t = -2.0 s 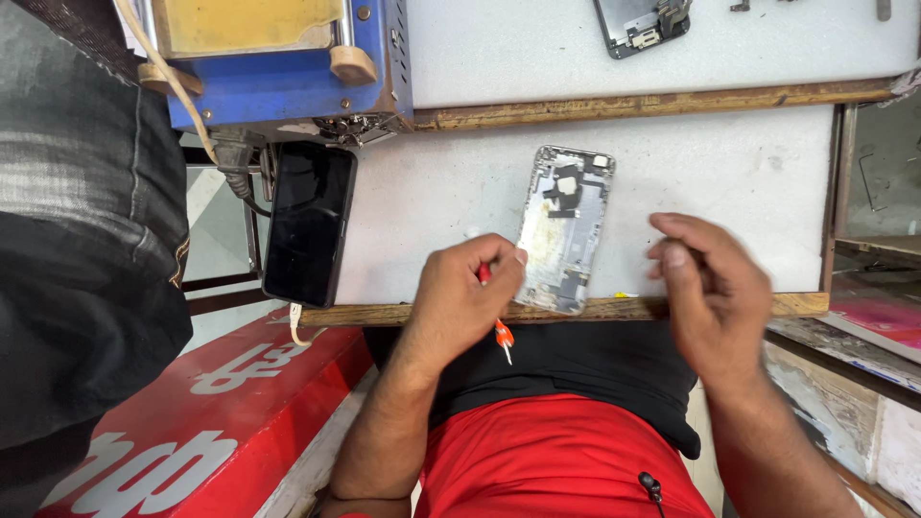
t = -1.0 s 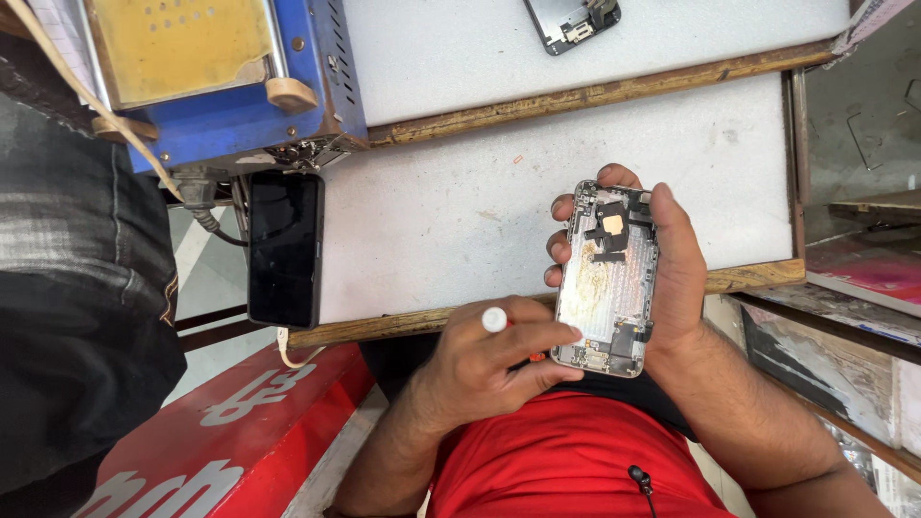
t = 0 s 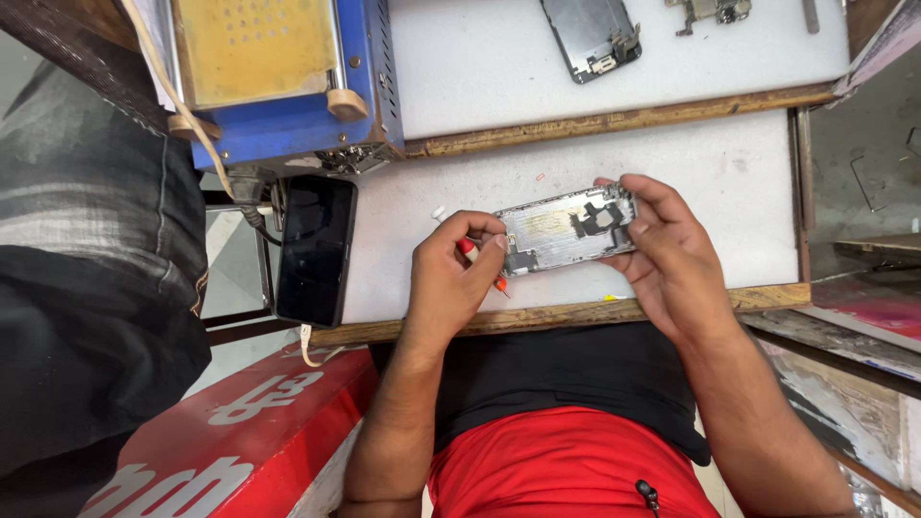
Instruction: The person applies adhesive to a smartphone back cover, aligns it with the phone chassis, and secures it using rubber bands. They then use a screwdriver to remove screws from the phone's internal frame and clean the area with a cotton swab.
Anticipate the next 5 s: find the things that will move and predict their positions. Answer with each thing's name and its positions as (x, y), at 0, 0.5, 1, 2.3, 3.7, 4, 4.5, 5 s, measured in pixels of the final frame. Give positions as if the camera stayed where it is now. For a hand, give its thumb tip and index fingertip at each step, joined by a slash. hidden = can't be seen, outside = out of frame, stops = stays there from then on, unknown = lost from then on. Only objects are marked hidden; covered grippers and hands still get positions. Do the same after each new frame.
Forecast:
red screwdriver with white cap: (471, 252) (444, 200) (442, 181) hidden hidden hidden hidden hidden
left hand: (505, 247)/(506, 233) (468, 226)/(477, 207) (449, 209)/(447, 188) outside outside outside outside outside
right hand: (637, 222)/(624, 180) (694, 176)/(685, 150) outside outside outside outside outside outside

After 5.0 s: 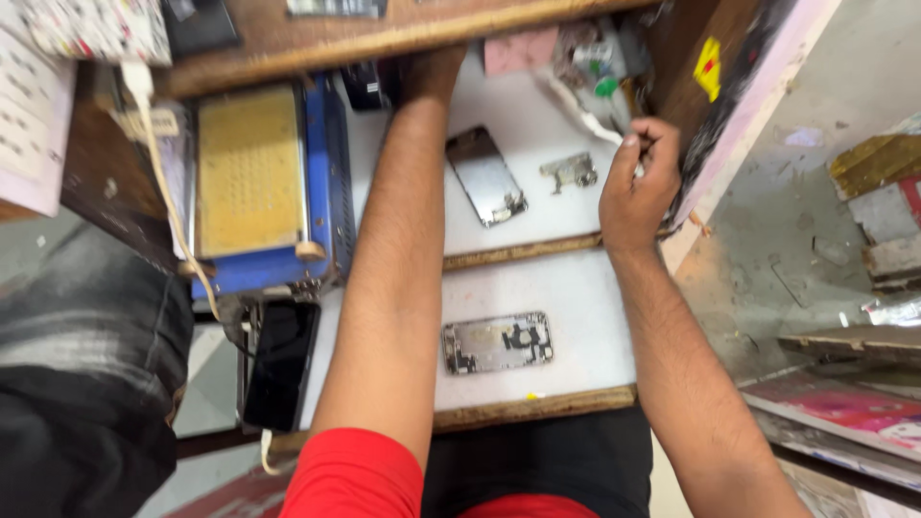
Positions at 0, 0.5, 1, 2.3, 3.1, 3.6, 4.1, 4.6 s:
open silver phone chassis: (497, 344) (497, 344) (497, 344) (497, 344) (497, 344) (501, 329) (497, 324) (497, 334)
white toothbrush: (597, 127) (599, 125) (592, 183) (361, 315) (367, 300) (399, 196) (414, 210) (427, 350)
clear spray bottle: hidden (431, 234) (410, 316) (384, 315) (388, 307) (398, 207) stops
left hand: outside (449, 250)/(402, 194) (424, 340)/(380, 292) (358, 345)/(350, 315) (408, 331)/(361, 294) (423, 223)/(374, 197) (434, 248)/(378, 214) (421, 401)/(421, 351)
right hand: (633, 128)/(634, 112) (632, 126)/(634, 115) (660, 180)/(682, 169) (390, 335)/(378, 295) (428, 321)/(422, 262) (526, 352)/(514, 306) (522, 350)/(516, 313) (523, 365)/(513, 325)

